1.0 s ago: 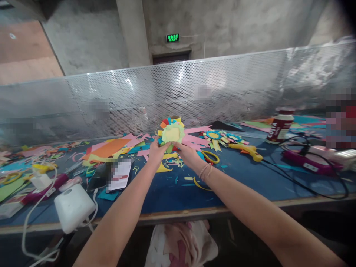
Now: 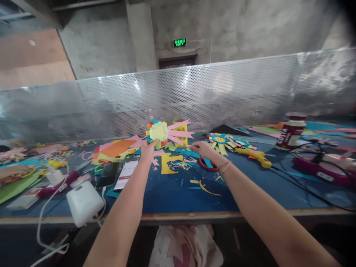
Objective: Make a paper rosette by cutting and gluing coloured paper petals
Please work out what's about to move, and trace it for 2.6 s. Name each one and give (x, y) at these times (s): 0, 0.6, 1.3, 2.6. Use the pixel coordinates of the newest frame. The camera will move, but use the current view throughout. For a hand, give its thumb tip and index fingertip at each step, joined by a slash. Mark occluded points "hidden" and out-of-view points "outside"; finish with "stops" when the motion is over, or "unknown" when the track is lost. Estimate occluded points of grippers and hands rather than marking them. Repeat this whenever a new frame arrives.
paper rosette with pink tails: (159, 132) (177, 148) (179, 142) (179, 140)
left hand: (160, 138)/(156, 138) (172, 152)/(169, 146) (174, 148)/(169, 141) (173, 146)/(171, 144)
right hand: (191, 147)/(192, 150) (189, 140)/(186, 142) (183, 147)/(186, 141) (184, 145)/(187, 139)

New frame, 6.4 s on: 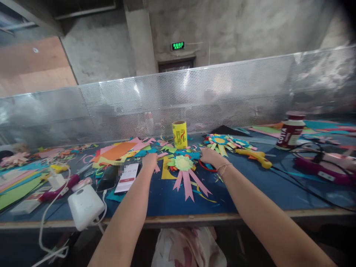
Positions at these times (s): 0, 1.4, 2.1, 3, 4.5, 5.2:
red-handled scissors: (205, 164) hidden (207, 135) (180, 153) (180, 153) (182, 155)
pink paper piece: (157, 158) (155, 140) (157, 137) (159, 136) stops
left hand: (156, 158)/(157, 160) (157, 146)/(155, 142) (161, 145)/(159, 145) (167, 143)/(163, 144) stops

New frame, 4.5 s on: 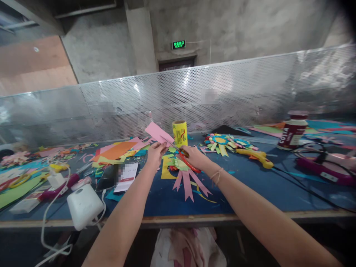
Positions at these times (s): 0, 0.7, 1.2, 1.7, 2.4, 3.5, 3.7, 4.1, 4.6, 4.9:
pink paper piece: (160, 136) (161, 135) (161, 135) (163, 136) (166, 137) (165, 139) stops

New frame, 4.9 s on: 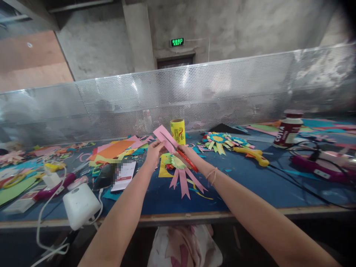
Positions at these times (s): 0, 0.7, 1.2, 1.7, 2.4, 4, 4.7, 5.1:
red-handled scissors: (179, 151) (180, 152) (179, 152) (180, 152) (181, 152) (184, 153) (192, 150) (207, 159)
pink paper piece: (165, 139) (167, 140) (166, 140) (167, 140) (168, 142) (172, 147) (166, 146) (163, 148)
left hand: (166, 141)/(165, 143) (166, 140)/(164, 143) (166, 140)/(164, 143) (166, 140)/(164, 143) (169, 141)/(166, 144) (174, 146)/(173, 147) (165, 143)/(163, 145) (163, 149)/(161, 147)
right hand: (172, 152)/(177, 155) (172, 153)/(175, 154) (171, 152)/(175, 154) (171, 153)/(177, 154) (176, 154)/(175, 155) (176, 152)/(179, 154) (190, 145)/(191, 144) (207, 152)/(208, 150)

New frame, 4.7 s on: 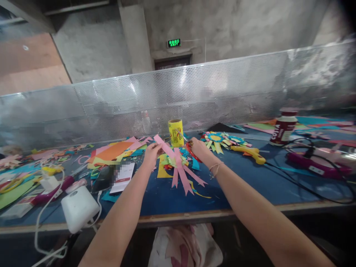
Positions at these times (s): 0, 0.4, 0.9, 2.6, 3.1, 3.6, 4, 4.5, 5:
red-handled scissors: (190, 150) (204, 159) stops
pink paper piece: (164, 146) (161, 148) (161, 154) (162, 155) (164, 152) (168, 153) stops
pink paper strip: (178, 158) (178, 158) (178, 159) (196, 159) stops
yellow glue gun: (250, 152) (250, 152) (250, 152) hidden hidden (237, 118) (195, 137) stops
left hand: (163, 144)/(161, 145) (162, 150)/(159, 147) (160, 156)/(160, 153) (161, 152)/(162, 151) (163, 151)/(165, 150) (168, 152)/(171, 152) (168, 154)/(170, 156) stops
right hand: (188, 145)/(189, 144) (205, 151)/(206, 149) (177, 156)/(178, 154) unknown

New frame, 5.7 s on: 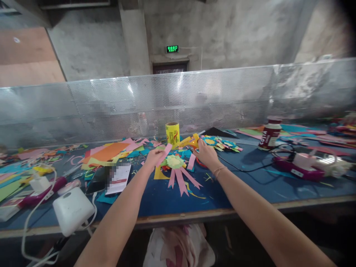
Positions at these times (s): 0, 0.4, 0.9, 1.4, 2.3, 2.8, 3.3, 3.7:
pink paper piece: (164, 155) (161, 151) (166, 152) (170, 151) (176, 154) stops
yellow glue gun: (191, 140) (205, 147) (224, 156) stops
left hand: (165, 153)/(165, 153) (163, 148)/(159, 148) (166, 150)/(163, 149) (172, 154)/(169, 153) (174, 156)/(176, 155) (175, 157)/(178, 155) stops

